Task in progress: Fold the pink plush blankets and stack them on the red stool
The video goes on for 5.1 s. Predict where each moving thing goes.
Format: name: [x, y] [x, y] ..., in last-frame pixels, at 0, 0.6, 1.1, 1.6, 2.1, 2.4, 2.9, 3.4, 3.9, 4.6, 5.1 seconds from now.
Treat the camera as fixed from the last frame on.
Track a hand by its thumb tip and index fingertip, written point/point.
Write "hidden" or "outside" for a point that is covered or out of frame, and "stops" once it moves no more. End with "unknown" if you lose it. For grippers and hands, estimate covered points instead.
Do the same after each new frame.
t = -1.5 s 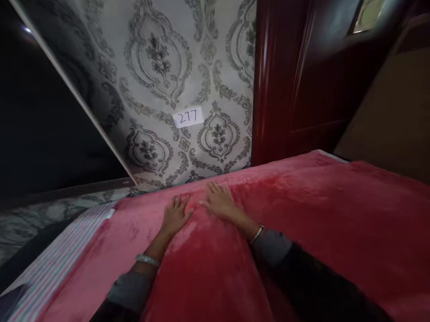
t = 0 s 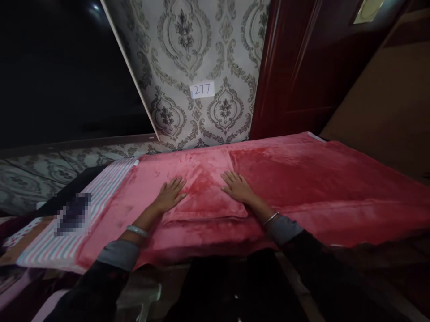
left hand: [184, 193]/[185, 181] [221, 219]/[222, 205] [221, 204]/[226, 203] [209, 188]/[205, 196] [208, 183]/[210, 186] [221, 205]/[228, 199] [217, 192]/[221, 191] [229, 211]/[236, 202] [228, 211]/[236, 203] [223, 212]/[236, 204] [233, 218]/[239, 211]
right hand: [222, 187]/[221, 175] [243, 199]/[238, 190] [248, 201]/[241, 193] [239, 216]/[231, 206] [231, 198]/[229, 197] [232, 195]/[231, 193] [241, 202]/[237, 204] [243, 209]/[236, 204] [245, 201]/[241, 199] [223, 151]/[223, 149] [224, 152]/[220, 147]

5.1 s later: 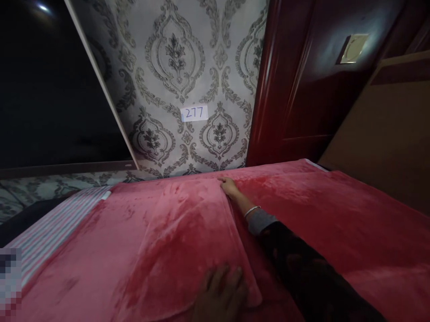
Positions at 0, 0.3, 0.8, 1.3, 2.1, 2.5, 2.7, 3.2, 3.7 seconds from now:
left hand: [237, 299]/[244, 284] [236, 303]/[248, 285] [229, 300]/[243, 291] [182, 232]/[179, 215] [187, 193]/[183, 184] [182, 188]/[180, 180] [189, 188]/[188, 180] [183, 187]/[182, 181] [181, 226]/[183, 209]
right hand: [219, 183]/[215, 176] [205, 205]/[209, 186] [205, 224]/[210, 205] [206, 241]/[212, 217] [206, 209]/[216, 194] [207, 204]/[215, 193] [197, 187]/[205, 177] [206, 191]/[215, 183] [206, 229]/[211, 208]

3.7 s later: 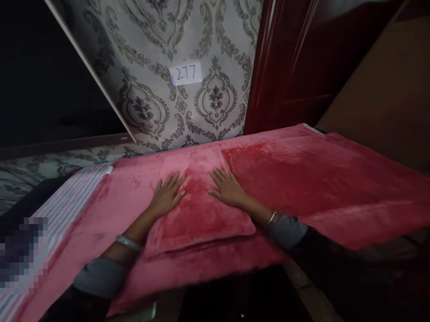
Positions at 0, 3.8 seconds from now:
left hand: [184, 192]/[184, 178] [242, 224]/[245, 207]
right hand: [207, 192]/[210, 175] [280, 196]/[266, 187]

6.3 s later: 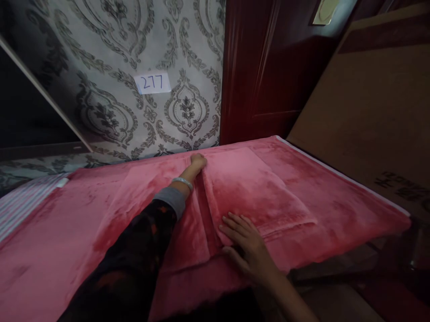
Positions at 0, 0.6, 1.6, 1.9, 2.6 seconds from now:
left hand: [208, 159]/[205, 156] [222, 168]/[216, 158] [250, 236]/[252, 209] [237, 196]/[230, 174] [227, 178]/[221, 166]
right hand: [227, 244]/[219, 225] [210, 234]/[208, 208] [263, 199]/[261, 184] [256, 174]/[257, 161] [252, 162]/[251, 156]

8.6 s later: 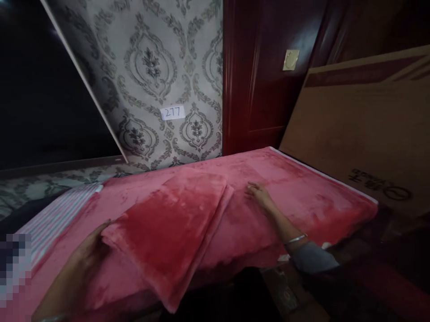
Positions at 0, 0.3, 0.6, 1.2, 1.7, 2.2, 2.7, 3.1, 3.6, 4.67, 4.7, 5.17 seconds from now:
pink plush blanket: [173, 228] [172, 231] [168, 220] [193, 215] [196, 219] [185, 218] [188, 215] [188, 215] [190, 216] [186, 216] stops
left hand: [116, 222]/[119, 219] [122, 240]/[118, 238] [128, 218]/[116, 204] [134, 219]/[134, 219] [128, 238]/[116, 253] [120, 237]/[117, 232] [164, 220]/[163, 206] [165, 221]/[164, 206] [167, 221]/[166, 206] [194, 223]/[194, 205] [199, 225]/[198, 206] [196, 234]/[196, 214]
right hand: [246, 185]/[247, 182] [217, 177]/[217, 178] [213, 172]/[212, 168] [254, 223]/[251, 215] [239, 221]/[241, 220] [235, 221]/[236, 222] [225, 182]/[228, 188] [226, 180]/[229, 184] [232, 195]/[240, 202] [224, 225]/[222, 203] [218, 227]/[217, 204] [223, 242]/[221, 221]

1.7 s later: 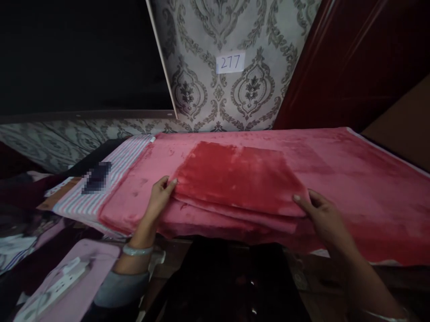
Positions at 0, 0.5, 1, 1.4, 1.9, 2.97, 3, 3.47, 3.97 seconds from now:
pink plush blanket: [239, 182] [226, 178] [227, 177] [226, 177] [230, 178] stops
left hand: [179, 180]/[169, 188] [173, 177]/[169, 174] [206, 175]/[204, 163] [206, 176]/[206, 163] [208, 177]/[208, 163] [237, 185]/[238, 169] [241, 188]/[242, 170] [235, 195]/[238, 178] [204, 172]/[201, 159]
right hand: [293, 196]/[292, 196] [289, 195]/[285, 196] [278, 154]/[278, 160] [276, 152]/[280, 158] [283, 169]/[292, 179] [275, 195]/[275, 174] [266, 195]/[268, 172] [263, 210]/[263, 191] [246, 190]/[246, 173]

